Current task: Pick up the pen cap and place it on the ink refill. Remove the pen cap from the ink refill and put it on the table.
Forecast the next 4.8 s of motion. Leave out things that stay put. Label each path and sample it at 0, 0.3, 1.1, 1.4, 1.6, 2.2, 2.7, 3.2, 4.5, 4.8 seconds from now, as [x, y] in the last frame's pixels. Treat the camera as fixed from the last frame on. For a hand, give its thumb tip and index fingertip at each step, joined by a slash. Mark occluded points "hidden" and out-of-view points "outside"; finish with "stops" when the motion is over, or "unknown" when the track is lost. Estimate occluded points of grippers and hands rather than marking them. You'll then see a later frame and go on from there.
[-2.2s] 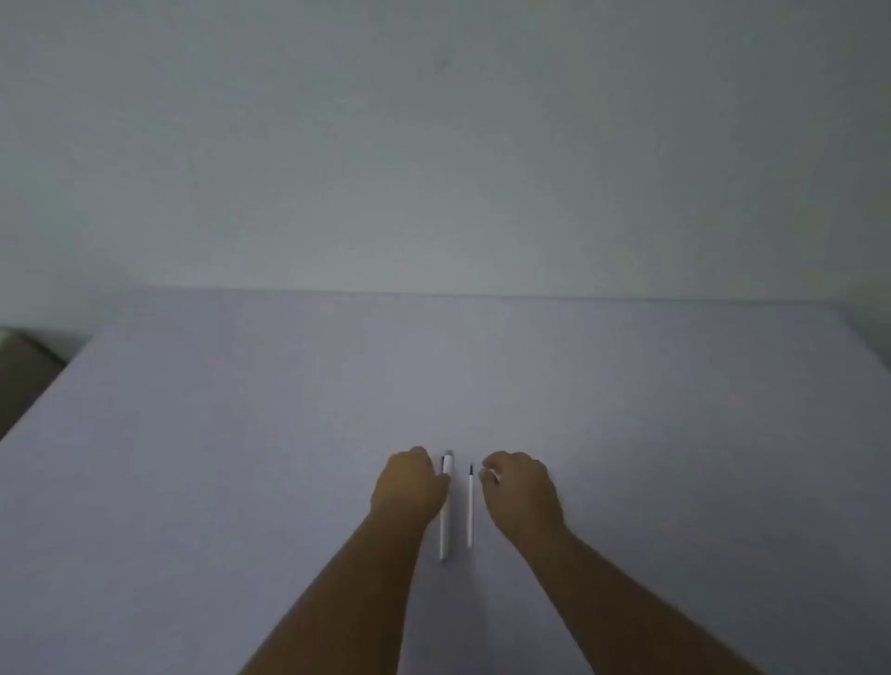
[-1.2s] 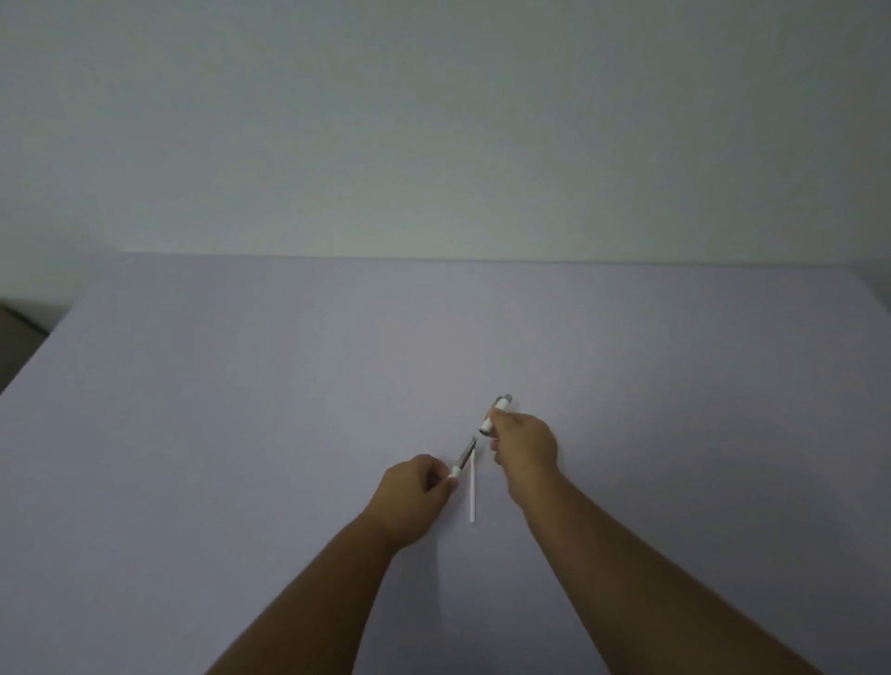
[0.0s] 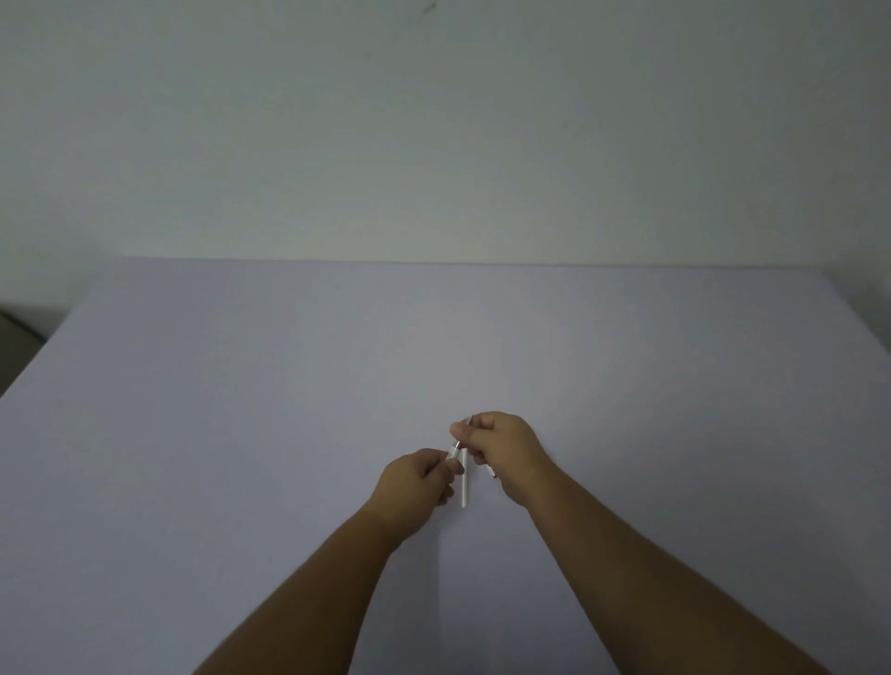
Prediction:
white pen barrel: [452, 457] [452, 453] [457, 441] [457, 436] [454, 435] [455, 426] [460, 426] [463, 427] [461, 452] [456, 453]
silver pen tip section: [462, 437] [465, 434] [470, 425] [469, 420] [467, 419] [471, 409] [480, 403] [486, 391] hidden [507, 445]
translucent ink refill: hidden hidden hidden hidden hidden hidden hidden hidden [470, 435] [527, 441]
left hand: [447, 457]/[458, 472] [446, 453]/[458, 468] [456, 437]/[455, 455] [454, 432]/[454, 449] [454, 431]/[455, 445] [454, 422]/[459, 436] [460, 422]/[460, 438] [464, 424]/[475, 418] [463, 450]/[470, 443] [458, 452]/[458, 453]
right hand: [451, 424]/[456, 439] [454, 430]/[458, 437] [460, 414]/[465, 426] [459, 412]/[464, 421] [456, 406]/[463, 417] [462, 397]/[465, 411] [470, 404]/[466, 402] [483, 387]/[478, 377] [475, 421]/[470, 426] [524, 409]/[522, 421]

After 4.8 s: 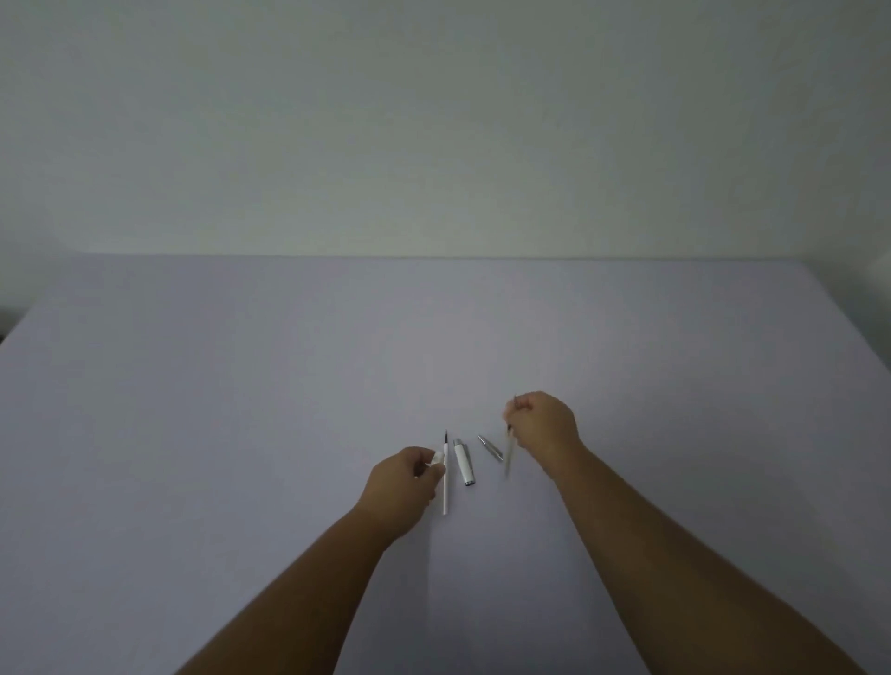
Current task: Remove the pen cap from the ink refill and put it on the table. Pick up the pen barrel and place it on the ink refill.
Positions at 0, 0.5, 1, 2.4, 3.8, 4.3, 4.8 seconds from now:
white pen barrel: [436, 459] [432, 463] [412, 459] [441, 458] [435, 448] [439, 434] [447, 424]
white ink refill: [445, 473] [445, 473] [445, 474] [448, 452] [443, 435] hidden hidden
silver pen tip section: [490, 448] [490, 448] hidden hidden [458, 405] [454, 408] [462, 401]
translucent ink refill: [510, 445] [517, 464] [526, 503] stops
left hand: [438, 459]/[438, 459] [435, 462]/[436, 465] [412, 455]/[411, 459] [447, 456]/[444, 462] [442, 442]/[440, 424] [442, 431]/[443, 430] [451, 419]/[447, 420]
right hand: [507, 411]/[505, 424] [506, 445]/[512, 445] [445, 457]/[451, 458] [445, 434]/[449, 446] [457, 398]/[457, 398] [439, 401]/[448, 411] [439, 382]/[460, 408]

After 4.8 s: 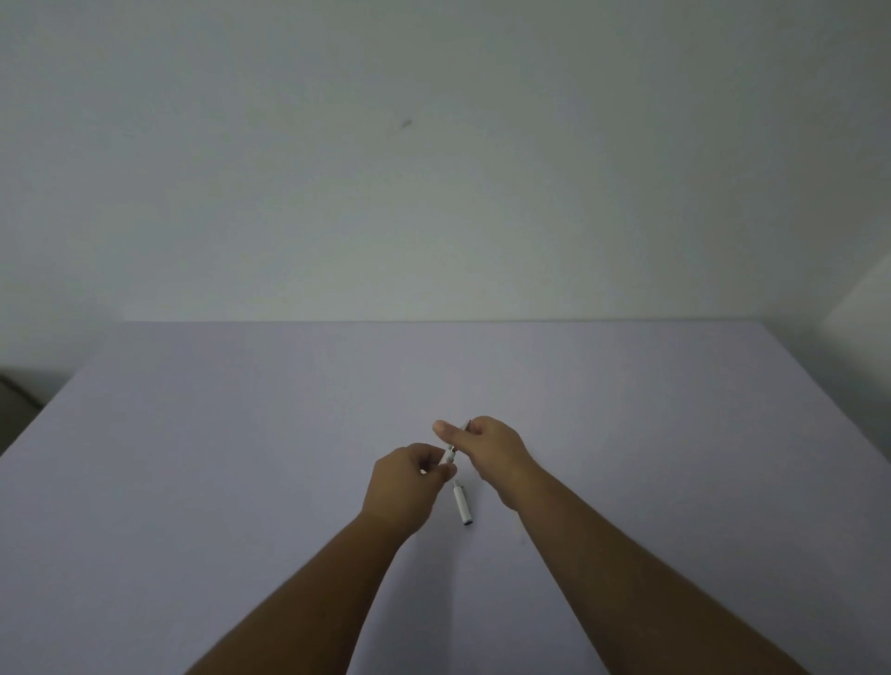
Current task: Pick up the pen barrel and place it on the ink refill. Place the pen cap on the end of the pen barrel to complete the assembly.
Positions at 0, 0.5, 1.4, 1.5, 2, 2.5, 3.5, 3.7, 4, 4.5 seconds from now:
white pen barrel: [445, 461] [450, 462] [446, 467] [446, 467] [447, 470] [448, 469] [421, 522] [423, 525] [434, 524] [442, 524]
white pen cap with clip: [462, 502] [462, 502] [462, 502] [462, 502] [462, 502] [462, 502] [454, 492] [458, 450] [453, 450] [454, 464]
silver pen tip section: [458, 438] [464, 438] [458, 444] [459, 444] [460, 444] [457, 451] [429, 470] [434, 475] [446, 480] hidden
left hand: [449, 455]/[446, 457] [454, 459]/[449, 460] [449, 464]/[446, 465] [450, 464]/[447, 464] [454, 467]/[449, 470] [452, 467]/[448, 469] [432, 496]/[431, 502] [436, 500]/[432, 505] [447, 498]/[444, 501] [453, 497]/[451, 507]
right hand: [438, 422]/[456, 445] [445, 426]/[471, 447] [446, 429]/[454, 446] [447, 433]/[451, 447] [445, 437]/[452, 451] [446, 435]/[463, 452] [455, 487]/[462, 486] [461, 454]/[453, 451] [455, 451]/[448, 445] [452, 464]/[447, 464]

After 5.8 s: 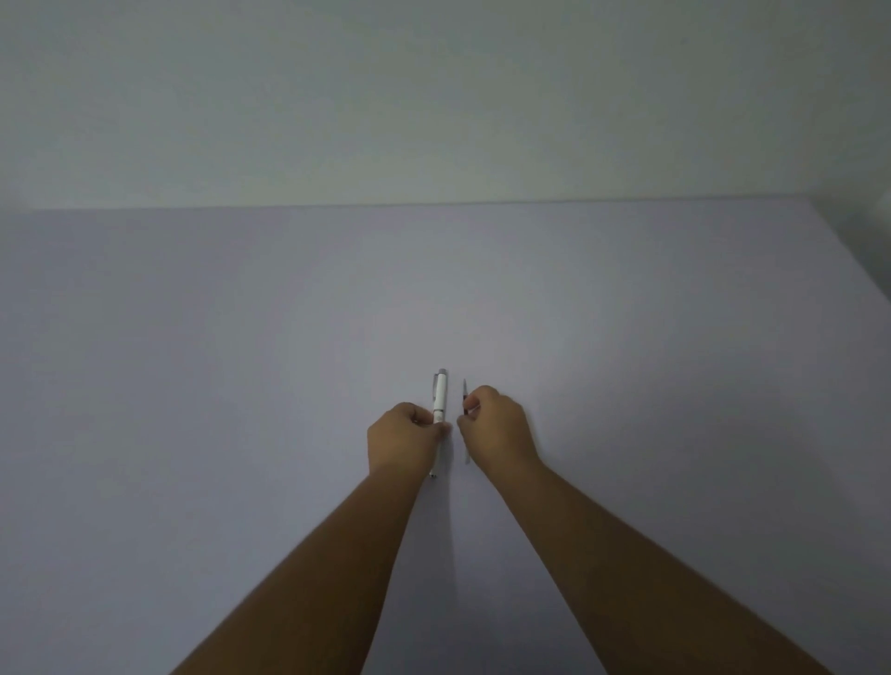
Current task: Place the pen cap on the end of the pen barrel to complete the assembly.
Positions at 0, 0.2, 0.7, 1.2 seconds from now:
right hand: [468, 413]/[468, 404] [466, 411]/[467, 404] [464, 412]/[467, 406] [475, 393]/[473, 400]

